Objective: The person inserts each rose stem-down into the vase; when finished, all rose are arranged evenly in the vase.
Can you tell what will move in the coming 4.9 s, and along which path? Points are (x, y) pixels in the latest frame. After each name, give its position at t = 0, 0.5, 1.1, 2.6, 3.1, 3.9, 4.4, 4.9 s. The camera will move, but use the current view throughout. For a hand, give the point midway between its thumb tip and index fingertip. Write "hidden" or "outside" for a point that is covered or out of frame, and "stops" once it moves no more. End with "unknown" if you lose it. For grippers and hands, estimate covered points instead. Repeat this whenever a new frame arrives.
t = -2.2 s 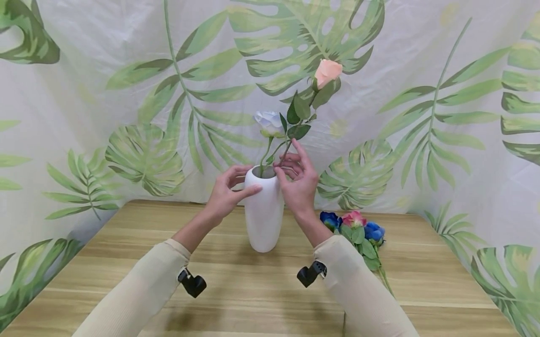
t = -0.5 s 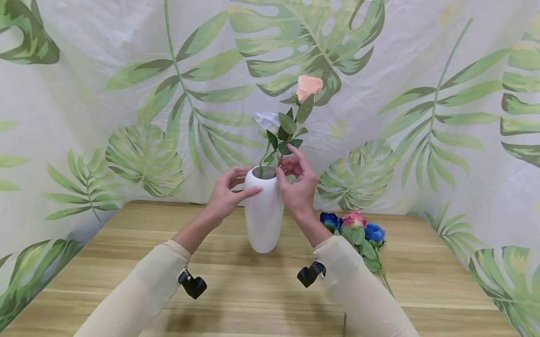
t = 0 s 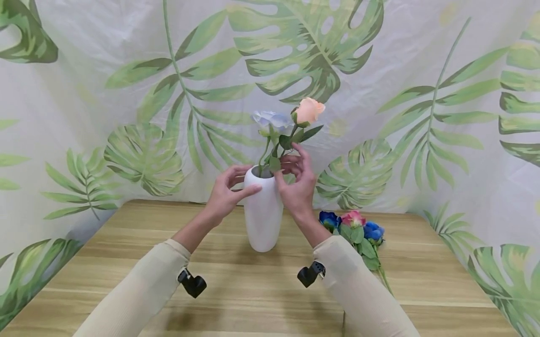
peach rose: (308, 113) (303, 120) (291, 131) (282, 143) stops
dark blue rose: (329, 221) (329, 221) (329, 221) (329, 221) (329, 221) (329, 221) (327, 221) (313, 213)
right hand: (274, 157) (272, 155) (271, 160) (299, 184) (321, 230) (320, 266) (322, 262) (322, 251)

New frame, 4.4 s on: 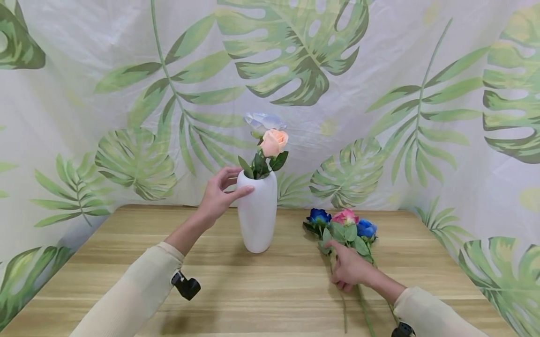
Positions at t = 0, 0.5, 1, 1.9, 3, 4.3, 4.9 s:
dark blue rose: (318, 220) (305, 213) (304, 190) (318, 169) (331, 142) (351, 125) (348, 123)
right hand: (316, 261) (316, 250) (312, 237) (315, 218) (310, 199) (307, 176) (304, 172)

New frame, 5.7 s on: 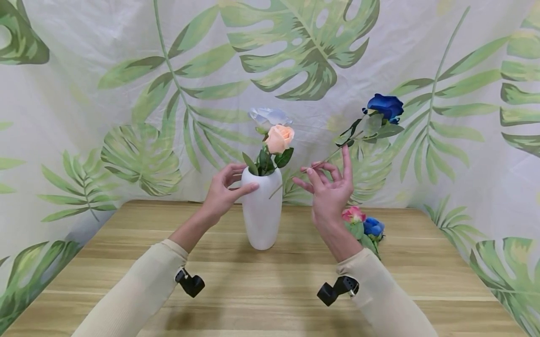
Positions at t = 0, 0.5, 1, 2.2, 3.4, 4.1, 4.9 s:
dark blue rose: (384, 110) (389, 117) (395, 118) (365, 101) (332, 82) (320, 88) (308, 99)
right hand: (317, 155) (319, 152) (320, 148) (292, 150) (279, 146) (274, 146) (269, 150)

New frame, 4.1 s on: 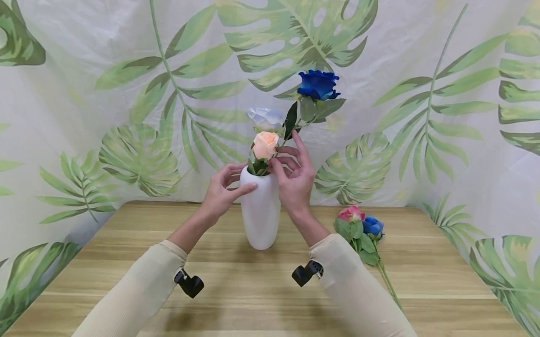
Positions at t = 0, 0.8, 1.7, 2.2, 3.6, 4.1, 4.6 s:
dark blue rose: (318, 87) (306, 98) (308, 101) (310, 102) (277, 122) (274, 128) (270, 134)
right hand: (272, 146) (267, 150) (275, 148) (278, 143) (261, 156) (260, 161) (258, 167)

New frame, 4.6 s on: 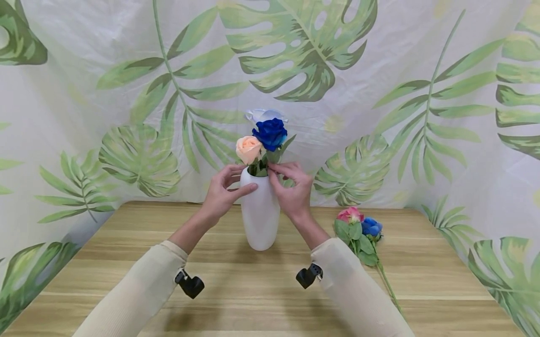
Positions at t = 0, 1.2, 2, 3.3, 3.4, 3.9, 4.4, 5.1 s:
pink rose: (350, 218) (350, 218) (350, 218) (350, 218) (350, 218) (333, 213) (316, 209) (320, 172)
right hand: (259, 168) (258, 178) (307, 193) (350, 279) (348, 279) (343, 274) (341, 268) (325, 239)

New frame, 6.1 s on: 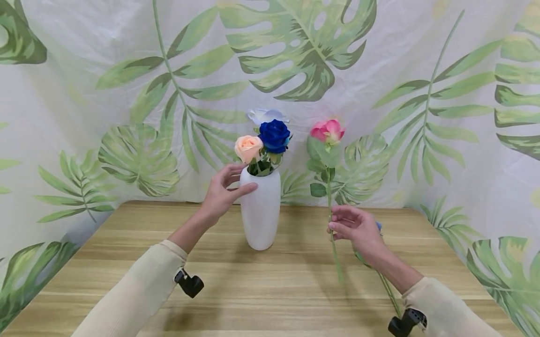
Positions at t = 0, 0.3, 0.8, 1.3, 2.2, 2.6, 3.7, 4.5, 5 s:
pink rose: (327, 135) (332, 127) (358, 114) (391, 120) (418, 124) (420, 125) (435, 120) (413, 104) (386, 107)
right hand: (318, 218) (317, 212) (315, 202) (313, 192) (322, 161) (324, 156) (322, 144) (299, 145) (283, 155)

